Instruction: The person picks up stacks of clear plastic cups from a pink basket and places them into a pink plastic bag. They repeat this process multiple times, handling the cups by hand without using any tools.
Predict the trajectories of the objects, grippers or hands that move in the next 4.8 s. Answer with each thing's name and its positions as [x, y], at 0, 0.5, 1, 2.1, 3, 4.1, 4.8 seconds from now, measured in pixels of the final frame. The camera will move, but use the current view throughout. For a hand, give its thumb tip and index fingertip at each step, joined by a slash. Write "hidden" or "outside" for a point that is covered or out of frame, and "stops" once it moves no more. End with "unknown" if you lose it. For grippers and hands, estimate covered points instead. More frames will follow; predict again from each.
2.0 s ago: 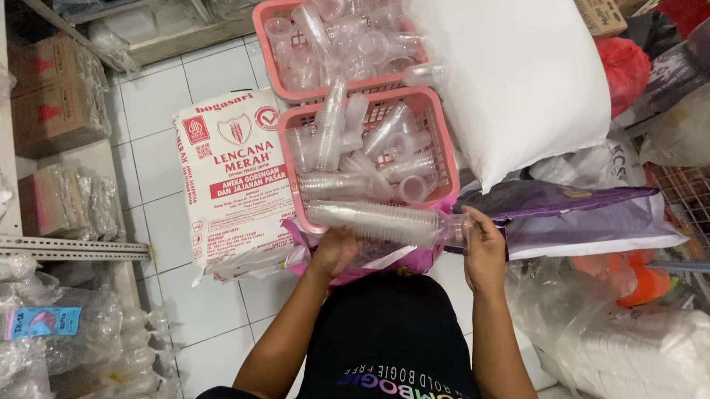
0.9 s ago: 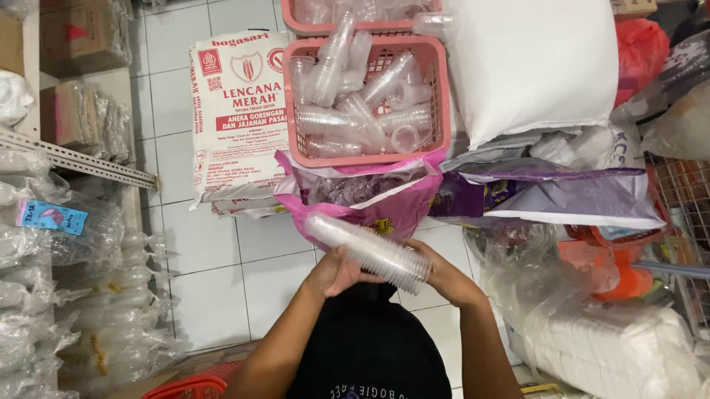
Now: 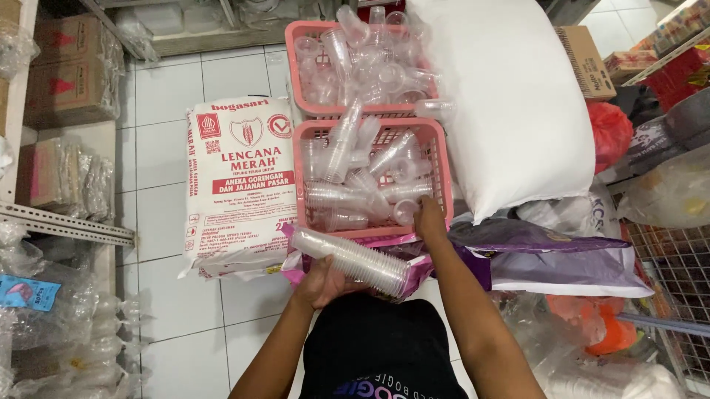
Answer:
long stack of clear plastic cups: [351, 260] [360, 223] [368, 217] [347, 193] [354, 204] [366, 212] [346, 205]
clear plastic cup: [422, 199] [438, 201] [439, 242] hidden hidden hidden hidden
clear plastic cup: hidden hidden hidden hidden [420, 217] [441, 240] hidden
left hand: [328, 254]/[357, 248] [337, 214]/[366, 217] [355, 208]/[377, 212] [323, 188]/[348, 186] [333, 199]/[358, 195] [357, 205]/[376, 206] [328, 205]/[346, 199]
right hand: [418, 212]/[420, 201] [437, 206]/[442, 193] [454, 234]/[448, 228] [408, 211]/[411, 201] [429, 215]/[433, 207] [449, 233]/[448, 229] [408, 214]/[406, 206]

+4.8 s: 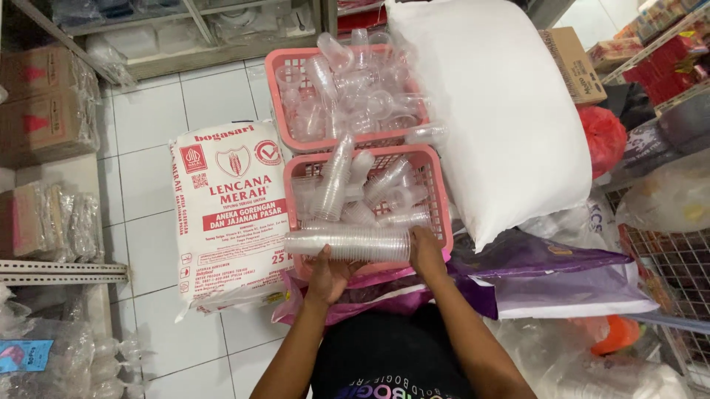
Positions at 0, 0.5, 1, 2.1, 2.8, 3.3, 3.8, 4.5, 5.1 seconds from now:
long stack of clear plastic cups: [348, 244] [358, 249] [372, 249] [367, 252] [371, 251] [338, 237] [332, 236] [386, 284] [387, 370]
clear plastic cup: hidden hidden hidden hidden hidden [412, 236] [410, 237] [477, 300] hidden
left hand: [328, 249]/[348, 235] [335, 249]/[356, 240] [348, 246]/[371, 237] [345, 253]/[367, 242] [349, 251]/[377, 240] [311, 238]/[336, 222] [304, 242]/[329, 225] [356, 285]/[385, 269] [369, 379]/[378, 341]
right hand: [413, 242]/[410, 233] [422, 239]/[421, 231] [435, 248]/[438, 237] [442, 256]/[446, 234] [433, 262]/[437, 243] [409, 254]/[417, 229] [422, 243]/[426, 225] [473, 301]/[480, 287] [463, 381]/[445, 355]

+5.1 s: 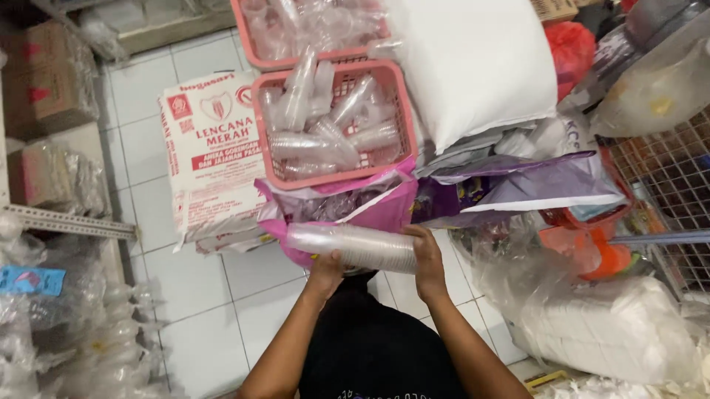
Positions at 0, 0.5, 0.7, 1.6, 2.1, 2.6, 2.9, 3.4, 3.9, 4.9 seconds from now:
long stack of clear plastic cups: [353, 246] [315, 299] [297, 285] [202, 192] [246, 178] [295, 185] [317, 179] [303, 176] [281, 175] [278, 171]
clear plastic cup: hidden hidden hidden hidden [388, 141] [431, 142] [405, 170] hidden hidden hidden
clear plastic cup: hidden hidden hidden hidden hidden hidden hidden [393, 149] [380, 153] [367, 164]
left hand: [336, 252]/[350, 234] [296, 311]/[316, 283] [267, 297]/[298, 271] [166, 190]/[213, 183] [214, 173]/[251, 168] [262, 183]/[296, 173] [288, 178]/[320, 170] [274, 177]/[308, 172] [252, 172]/[286, 168] [248, 169]/[283, 167]
right hand: [416, 239]/[405, 229] [376, 259]/[350, 267] [372, 247]/[353, 252] [302, 139]/[304, 128] [396, 142]/[401, 132] [435, 137]/[439, 124] [416, 160]/[414, 150] [389, 153]/[402, 138] [384, 154]/[397, 139] [384, 164]/[389, 146]

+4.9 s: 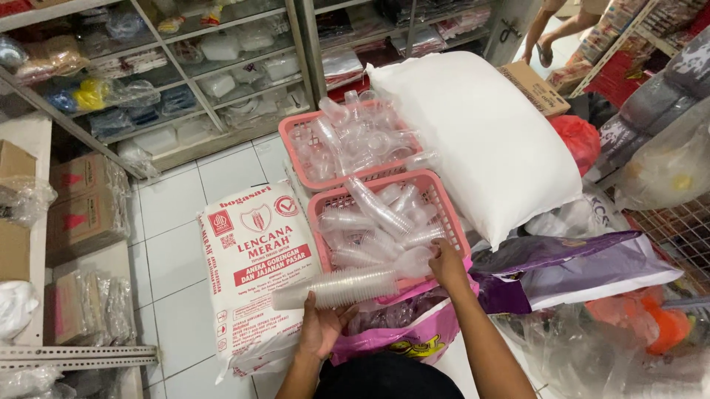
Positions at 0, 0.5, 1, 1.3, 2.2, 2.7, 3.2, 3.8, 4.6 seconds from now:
long stack of clear plastic cups: [336, 288] [359, 283] [425, 292] [417, 292] [364, 249] [385, 263] [419, 288] [422, 305] [374, 267]
clear plastic cup: [414, 262] [444, 241] [510, 306] hidden hidden hidden hidden hidden hidden
clear plastic cup: hidden hidden hidden hidden hidden [436, 243] [510, 295] hidden hidden
left hand: [310, 292]/[337, 281] [334, 286]/[358, 273] [409, 291]/[426, 287] [392, 289]/[411, 284] [338, 252]/[360, 245] [361, 263]/[382, 259] [403, 287]/[417, 282] [394, 298]/[397, 285] [359, 291]/[371, 258]
right hand: [432, 260]/[433, 241] [456, 246]/[457, 226] [500, 304]/[499, 282] [474, 287]/[471, 268] [421, 261]/[425, 238] [440, 265]/[442, 242] [513, 297]/[507, 276] [466, 320]/[461, 290] [405, 280]/[394, 271]

